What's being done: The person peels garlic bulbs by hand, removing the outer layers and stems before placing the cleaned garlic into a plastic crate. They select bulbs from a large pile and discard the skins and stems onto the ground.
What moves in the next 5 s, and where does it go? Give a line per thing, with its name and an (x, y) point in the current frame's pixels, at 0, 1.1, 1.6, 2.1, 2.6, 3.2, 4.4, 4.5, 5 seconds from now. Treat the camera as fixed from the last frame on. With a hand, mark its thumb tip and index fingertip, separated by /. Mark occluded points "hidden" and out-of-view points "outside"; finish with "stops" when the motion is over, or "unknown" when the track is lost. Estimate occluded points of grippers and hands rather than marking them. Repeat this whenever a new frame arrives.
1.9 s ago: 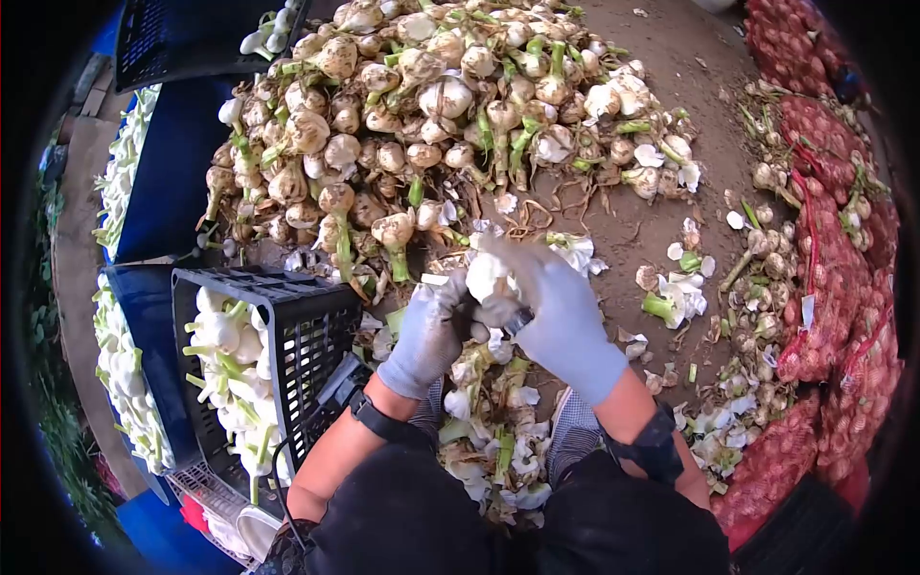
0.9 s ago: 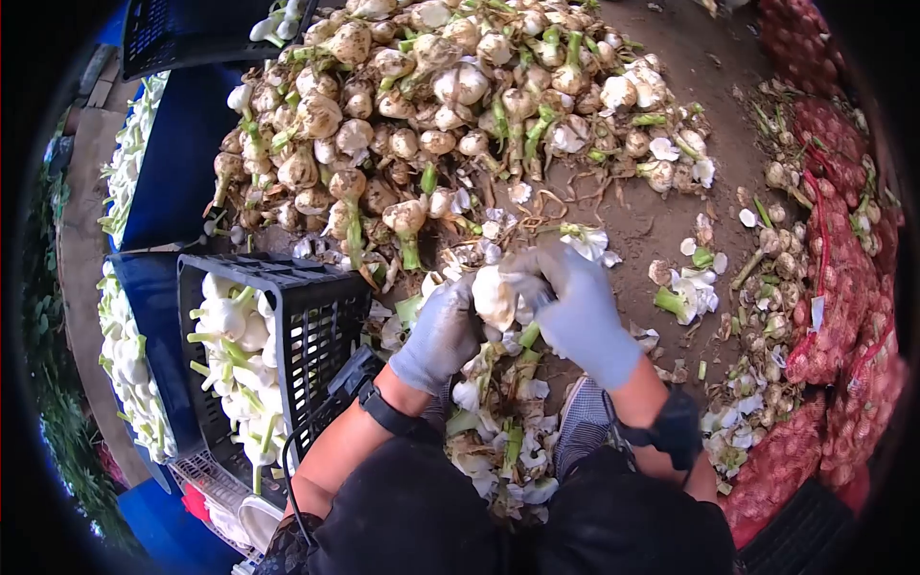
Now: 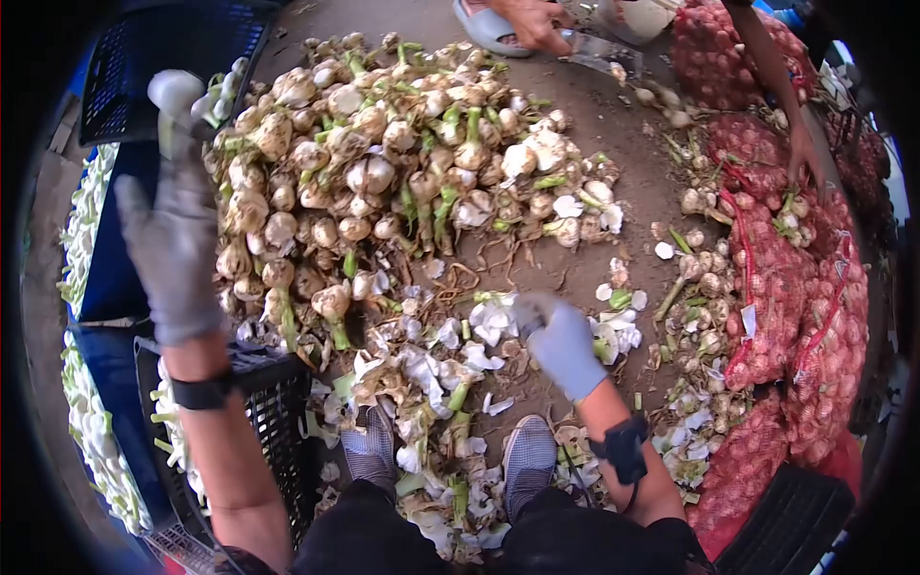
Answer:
small dark-handled knife: hidden (476, 356) (459, 362) (468, 356) (465, 350) (479, 363) (475, 360) (472, 360) (463, 385)
small garlic bulb with green stem: hidden (440, 357) (430, 363) (432, 350) (428, 335) (431, 356) (440, 352) (425, 348) (421, 335)
left hand: (132, 169)/(175, 117) (455, 382)/(452, 333) (443, 382)/(442, 348) (449, 376)/(441, 322) (424, 345)/(420, 304) (441, 372)/(435, 324) (406, 343)/(426, 330) (394, 334)/(415, 321) (394, 328)/(409, 322)
right hand: (532, 319)/(518, 301) (457, 341)/(445, 349) (450, 353)/(453, 364) (462, 349)/(450, 347) (453, 349)/(448, 349) (460, 349)/(443, 323) (470, 348)/(465, 340) (469, 348)/(465, 339) (449, 371)/(438, 359)

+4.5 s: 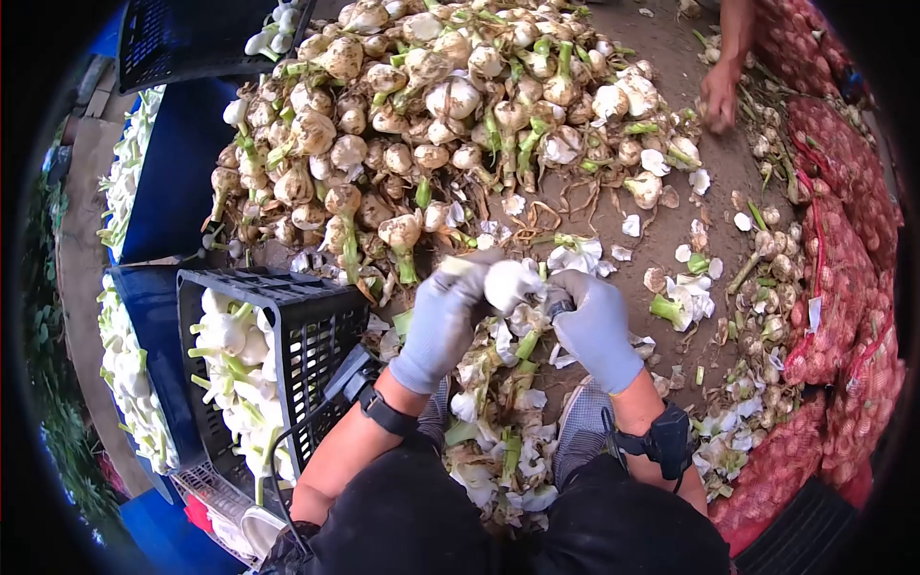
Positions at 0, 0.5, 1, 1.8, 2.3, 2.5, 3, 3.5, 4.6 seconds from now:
small dark-handled knife: (555, 303) (543, 330) (530, 358) (577, 309) (560, 324) (563, 316) (552, 317) (544, 332) hidden
small garlic bulb with green stem: (507, 285) (504, 269) outside hidden hidden hidden hidden hidden hidden
garlic bulb with ragged stem: hidden hidden hidden (533, 300) (503, 309) (502, 308) (498, 297) (491, 299) (175, 329)
left hand: (478, 264)/(499, 253) (476, 258)/(491, 254) (204, 21)/outside (542, 324)/(533, 273) (506, 337)/(508, 275) (515, 339)/(511, 275) (460, 281)/(506, 276) (484, 288)/(486, 265) (231, 367)/(183, 326)
right hand: (553, 290)/(549, 280) (528, 313)/(516, 299) (509, 349)/(509, 327) (562, 296)/(552, 285) (550, 304)/(539, 311) (543, 300)/(527, 313) (536, 298)/(540, 286) (522, 319)/(511, 298) (428, 264)/(385, 243)

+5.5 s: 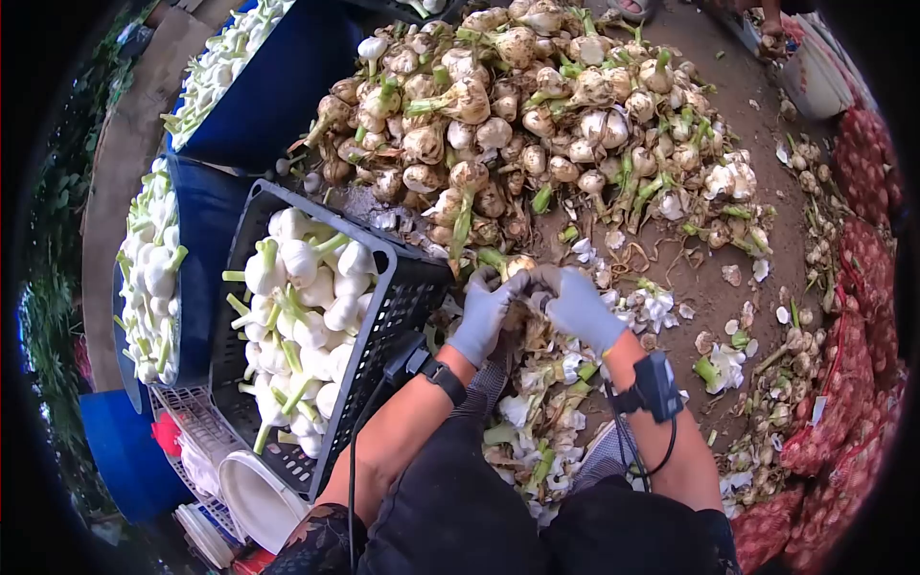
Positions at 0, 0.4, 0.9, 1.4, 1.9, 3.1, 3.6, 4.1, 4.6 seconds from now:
small dark-handled knife: hidden (584, 311) (650, 321) (655, 336) (641, 330) (601, 357) (605, 400) (608, 468) (586, 340)
large garlic bulb with thick green stem: (519, 270) (563, 271) (596, 286) (589, 314) (576, 321) (532, 357) (499, 285) (509, 286) (527, 288)
left hand: (521, 272)/(497, 266) (579, 299)/(552, 245) (625, 317)/(617, 259) (619, 359)/(617, 283) (604, 357)/(594, 277) (557, 329)/(566, 332) (474, 247)/(526, 250) (477, 252)/(515, 245) (493, 267)/(546, 267)
right hand: (537, 294)/(528, 280) (587, 309)/(572, 283) (642, 303)/(621, 293) (645, 310)/(626, 316) (632, 303)/(610, 309) (599, 353)/(600, 339) (547, 420)/(563, 386) (562, 478)/(540, 457) (565, 321)/(575, 296)

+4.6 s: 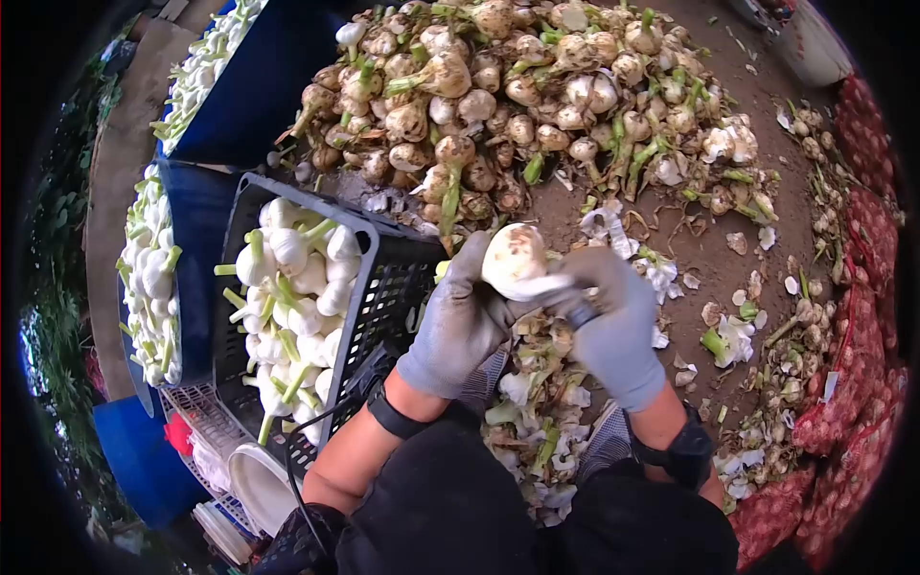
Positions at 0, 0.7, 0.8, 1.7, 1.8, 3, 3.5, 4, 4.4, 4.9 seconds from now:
small dark-handled knife: (578, 312) (551, 301) hidden hidden hidden (632, 316) (630, 322) (618, 319) (618, 310) (644, 293)
large garlic bulb with thick green stem: (516, 260) (407, 370) (313, 356) hidden hidden hidden hidden hidden hidden hidden
small garlic bulb with slender stem: hidden hidden hidden hidden hidden (580, 286) (575, 294) (570, 293) (570, 285) (568, 312)
left hand: (472, 238)/(529, 236) (372, 347)/(375, 336) (297, 348)/(286, 338) (398, 259)/(399, 222) (536, 284)/(547, 253) (588, 287)/(593, 258) (589, 319)/(596, 268) (570, 282)/(589, 263) (601, 298)/(594, 268) (593, 337)/(596, 284)
right hand: (555, 292)/(563, 265) (549, 302)/(534, 291) (590, 291)/(576, 273) (577, 324)/(565, 297) (570, 382)/(554, 370) (617, 289)/(602, 284) (614, 293)/(594, 308) (610, 300)/(597, 304) (606, 293)/(600, 285) (639, 282)/(647, 270)

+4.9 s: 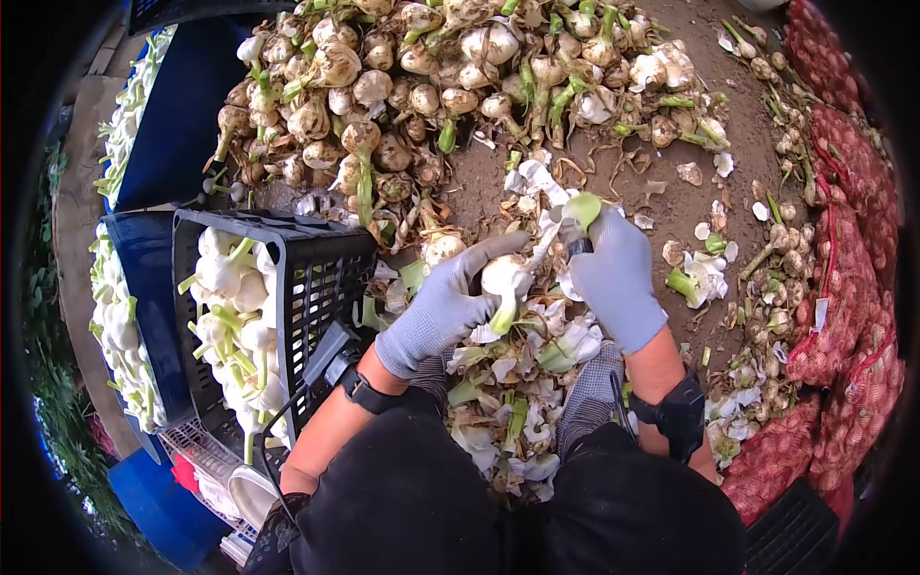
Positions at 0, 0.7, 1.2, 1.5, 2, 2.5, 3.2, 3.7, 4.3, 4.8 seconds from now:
small dark-handled knife: (578, 244) (585, 249) hidden hidden hidden (540, 273) (548, 297) (556, 292) (566, 287) (610, 291)
small garlic bulb with slender stem: (505, 277) (504, 265) (397, 221) (206, 36) hidden hidden hidden hidden hidden hidden
garlic bulb with long green stem: (443, 249) (443, 249) (443, 249) (443, 249) (425, 244) (493, 273) (495, 247) (493, 266) (497, 264) (239, 277)
brown-stained garlic bulb with green stem: hidden hidden hidden hidden (624, 138) (638, 307) stops
left hand: (521, 303)/(519, 244) (470, 272)/(474, 250) (362, 234)/(391, 203) (197, 65)/(212, 42) (399, 230)/(400, 215) (510, 307)/(506, 237) (497, 288)/(498, 215) (512, 284)/(492, 228) (483, 255)/(490, 233) (202, 282)/(213, 236)
right hand: (569, 233)/(577, 218) (586, 229)/(591, 222) (540, 285)/(512, 262) (530, 286)/(506, 265) (453, 254)/(426, 242) (513, 260)/(502, 264) (524, 271)/(516, 274) (529, 311)/(524, 285) (537, 277)/(525, 247) (555, 395)/(519, 366)

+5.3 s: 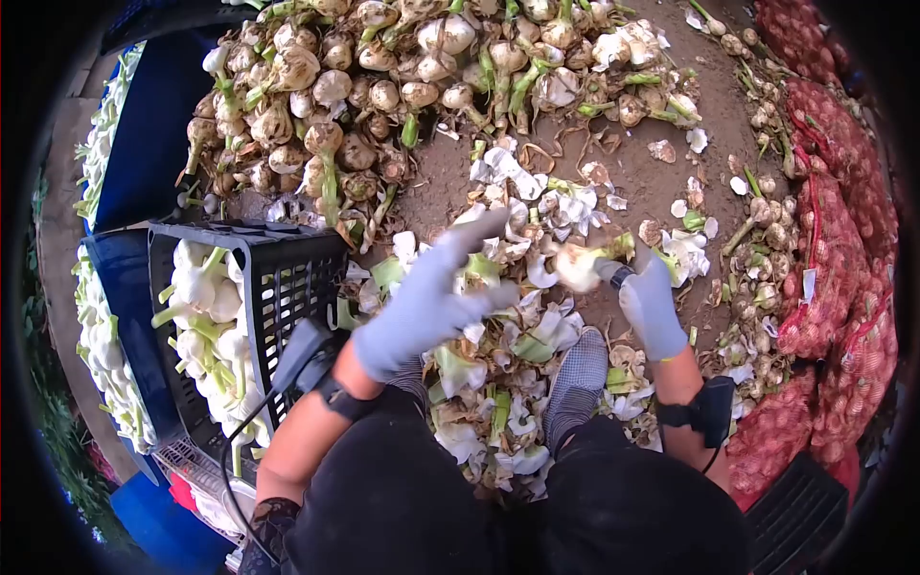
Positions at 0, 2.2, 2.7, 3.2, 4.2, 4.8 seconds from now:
small dark-handled knife: (617, 275) (460, 269) (475, 271) (474, 203) (506, 239) (503, 300)
brown-stained garlic bulb with green stem: (578, 267) (390, 251) (380, 235) (403, 237) (236, 399) (236, 399)
left hand: (514, 294)/(502, 218) (391, 224)/(394, 210) (342, 205)/(359, 188) (327, 241)/(338, 216) (441, 284)/(418, 215) (410, 270)/(425, 209)
right hand: (604, 261)/(604, 240) (471, 252)/(437, 216) (439, 265)/(423, 208) (466, 196)/(464, 188) (477, 218)/(466, 209) (484, 269)/(488, 271)

